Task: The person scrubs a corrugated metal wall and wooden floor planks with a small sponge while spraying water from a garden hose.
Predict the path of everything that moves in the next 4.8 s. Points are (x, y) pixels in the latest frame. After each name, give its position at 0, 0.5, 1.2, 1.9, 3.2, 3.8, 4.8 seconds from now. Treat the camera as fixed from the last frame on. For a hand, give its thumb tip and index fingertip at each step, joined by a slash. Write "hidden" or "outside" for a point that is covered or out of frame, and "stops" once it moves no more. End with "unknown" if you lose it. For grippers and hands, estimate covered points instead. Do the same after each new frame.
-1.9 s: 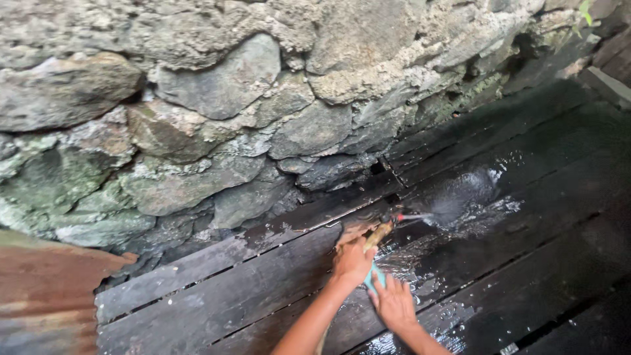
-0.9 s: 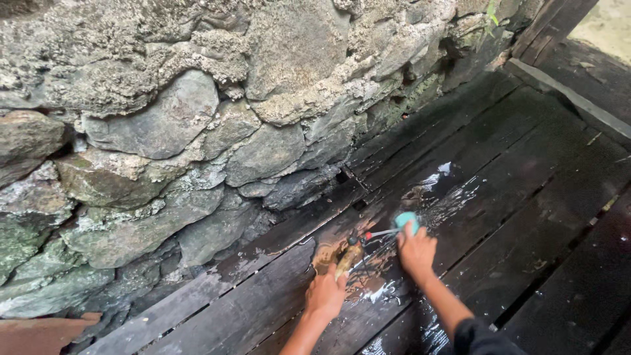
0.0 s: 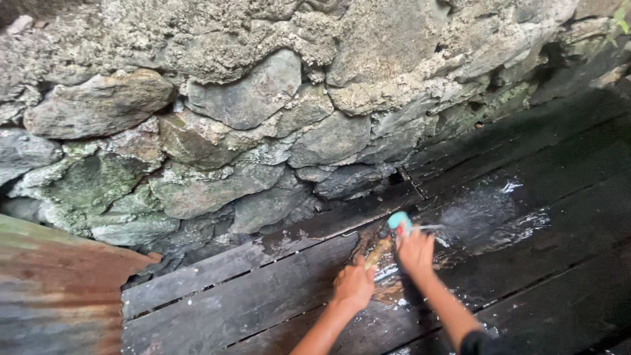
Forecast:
teal scrub brush with green bristles: (400, 225) (335, 213) (317, 208) (369, 199) (293, 225) (283, 231) (192, 269)
garden hose with red-tipped nozzle: (378, 252) (322, 247) (262, 248) (263, 253) (170, 308) (152, 322) (134, 329)
left hand: (374, 267)/(361, 259) (322, 263)/(310, 261) (262, 261)/(254, 260) (265, 266)/(257, 269) (170, 325)/(169, 337) (152, 337)/(148, 348) (136, 346)/outside
right hand: (399, 235)/(405, 223) (336, 227)/(339, 217) (313, 219)/(320, 204) (377, 213)/(371, 190) (287, 233)/(286, 220) (271, 245)/(280, 231) (198, 284)/(192, 269)

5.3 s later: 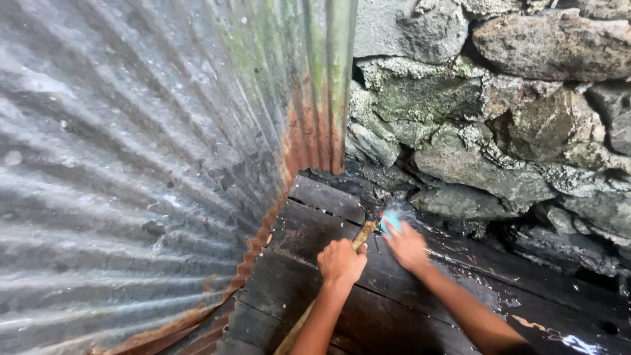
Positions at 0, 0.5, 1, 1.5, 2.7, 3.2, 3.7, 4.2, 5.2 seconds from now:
teal scrub brush with green bristles: (391, 224) (541, 256) (457, 233) (496, 247) (588, 261) (464, 232) (387, 210) (352, 199) (303, 200)
garden hose with red-tipped nozzle: (364, 234) (390, 239) (406, 244) (472, 261) (506, 281) (413, 239) (339, 237) (290, 235) (287, 237)
left hand: (363, 245)/(349, 252) (389, 251)/(374, 255) (405, 255)/(389, 258) (471, 273)/(452, 274) (505, 296)/(481, 296) (409, 252)/(392, 253) (338, 251)/(325, 251) (289, 247)/(277, 250) (287, 248)/(275, 254)
right hand: (387, 238)/(389, 225) (517, 251)/(533, 242) (444, 244)/(449, 240) (475, 258)/(480, 250) (553, 265)/(566, 263) (445, 245)/(446, 224) (377, 223)/(385, 203) (353, 215)/(357, 197) (315, 215)/(306, 203)

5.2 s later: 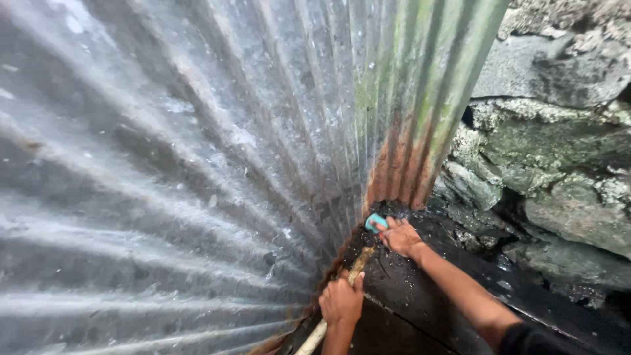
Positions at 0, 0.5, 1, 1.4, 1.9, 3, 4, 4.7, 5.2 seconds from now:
teal scrub brush with green bristles: (378, 225) (430, 233) (406, 220) (424, 230) (416, 261) (405, 335) (405, 335) (405, 335) (410, 335)
garden hose with red-tipped nozzle: (361, 261) (364, 262) (365, 262) (367, 262) (370, 263) (376, 266) (352, 262) (354, 261) (369, 269)
left hand: (361, 273)/(347, 277) (364, 277)/(348, 276) (363, 275)/(349, 277) (367, 274)/(352, 274) (370, 275)/(355, 277) (376, 279)/(361, 279) (355, 273)/(343, 284) (355, 275)/(341, 282) (367, 279)/(352, 286)
right hand: (384, 239)/(375, 225) (424, 244)/(426, 225) (404, 230)/(403, 214) (420, 241)/(417, 222) (414, 276)/(409, 254) (428, 243)/(427, 229) (396, 251)/(392, 240) (376, 251)/(373, 233) (417, 352)/(400, 312)

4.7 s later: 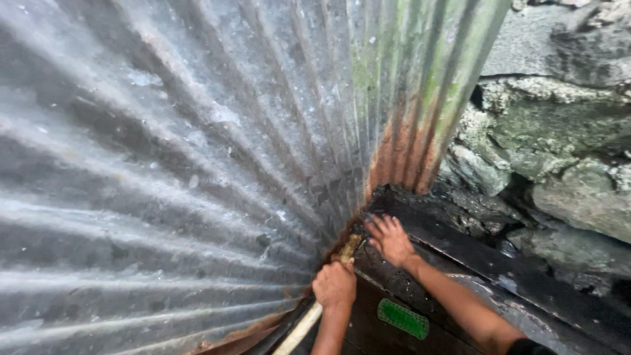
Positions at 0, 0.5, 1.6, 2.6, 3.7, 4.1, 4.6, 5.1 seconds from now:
teal scrub brush with green bristles: (403, 319) (404, 319) (485, 275) outside outside outside (618, 262) outside
garden hose with red-tipped nozzle: (350, 248) (365, 256) (402, 267) (482, 294) (495, 264) (479, 267) (501, 275) (529, 278)
left hand: (351, 261)/(337, 268) (363, 265)/(347, 271) (397, 279)/(378, 273) (477, 307)/(454, 300) (490, 292)/(469, 290) (473, 295)/(459, 307) (495, 298)/(485, 315) (523, 306)/(519, 321)
right hand: (372, 239)/(370, 221) (408, 337)/(393, 299) (465, 281)/(468, 287) (594, 316)/(616, 336) outside/(628, 263) (627, 290)/(583, 275) (577, 251)/(545, 237) outside

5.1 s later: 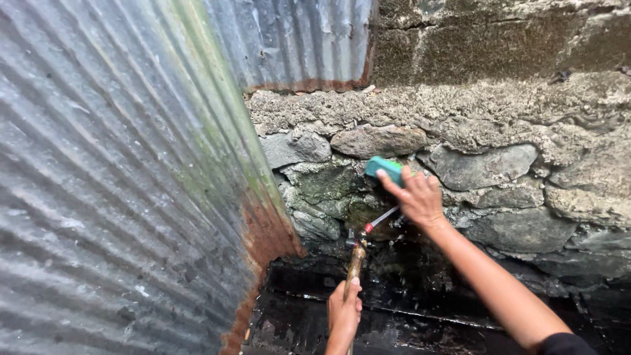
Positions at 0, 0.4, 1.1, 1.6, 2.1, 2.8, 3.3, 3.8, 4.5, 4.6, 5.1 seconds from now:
teal scrub brush with green bristles: (386, 172) (382, 197) (326, 208) (323, 224) (398, 238) (524, 231) (568, 233) (617, 240) (547, 261) (558, 265) (502, 261)
garden hose with red-tipped nozzle: (356, 260) (341, 259) (298, 273) (306, 270) (332, 261) (427, 278) (454, 283) (442, 276) (454, 281) (448, 283) (421, 270)
left hand: (355, 279)/(360, 293) (343, 279)/(352, 289) (302, 287)/(312, 295) (308, 286)/(317, 294) (332, 278)/(338, 289) (425, 295)/(425, 309) (447, 303)/(448, 309) (441, 298)/(441, 309) (450, 299)/(449, 305) (445, 298)/(443, 308) (419, 283)/(412, 290)
right hand: (408, 191)/(381, 181) (406, 212)/(377, 199) (344, 220)/(317, 210) (342, 225)/(311, 224) (420, 248)/(392, 239) (528, 240)/(526, 230) (551, 245)/(579, 227) (579, 242)/(629, 235) (535, 254)/(574, 266) (545, 255)/(580, 272) (494, 254)/(520, 264)

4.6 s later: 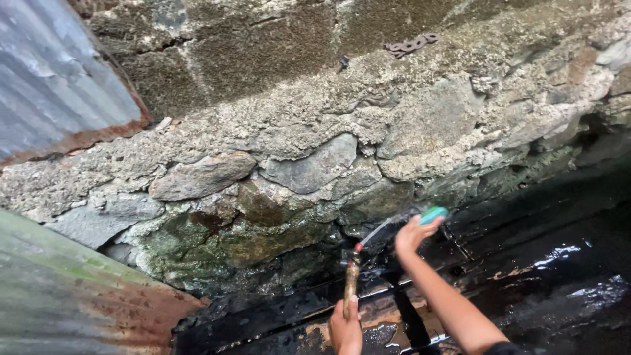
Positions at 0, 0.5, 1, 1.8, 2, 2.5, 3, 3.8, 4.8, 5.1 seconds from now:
teal scrub brush with green bristles: (432, 217) (392, 229) (383, 244) (309, 176) (376, 156) (433, 141) (405, 161) (302, 264) (339, 252) (305, 283)
garden hose with red-tipped nozzle: (352, 278) (321, 282) (323, 289) (296, 291) (298, 288) (328, 282) (303, 284) (242, 316) (278, 309) (298, 309)
left hand: (353, 297)/(356, 305) (322, 300)/(320, 307) (325, 309)/(320, 311) (306, 320)/(311, 313) (309, 320)/(313, 311) (334, 315)/(340, 310) (308, 308)/(312, 316) (243, 332)/(241, 338) (274, 326)/(268, 325) (297, 323)/(288, 322)
right hand: (420, 212)/(448, 216) (384, 226)/(407, 225) (377, 244)/(393, 227) (319, 184)/(301, 178) (361, 169)/(368, 148) (416, 153)/(425, 135) (392, 180)/(398, 163) (315, 267)/(292, 264) (354, 264)/(338, 252) (323, 287)/(321, 281)

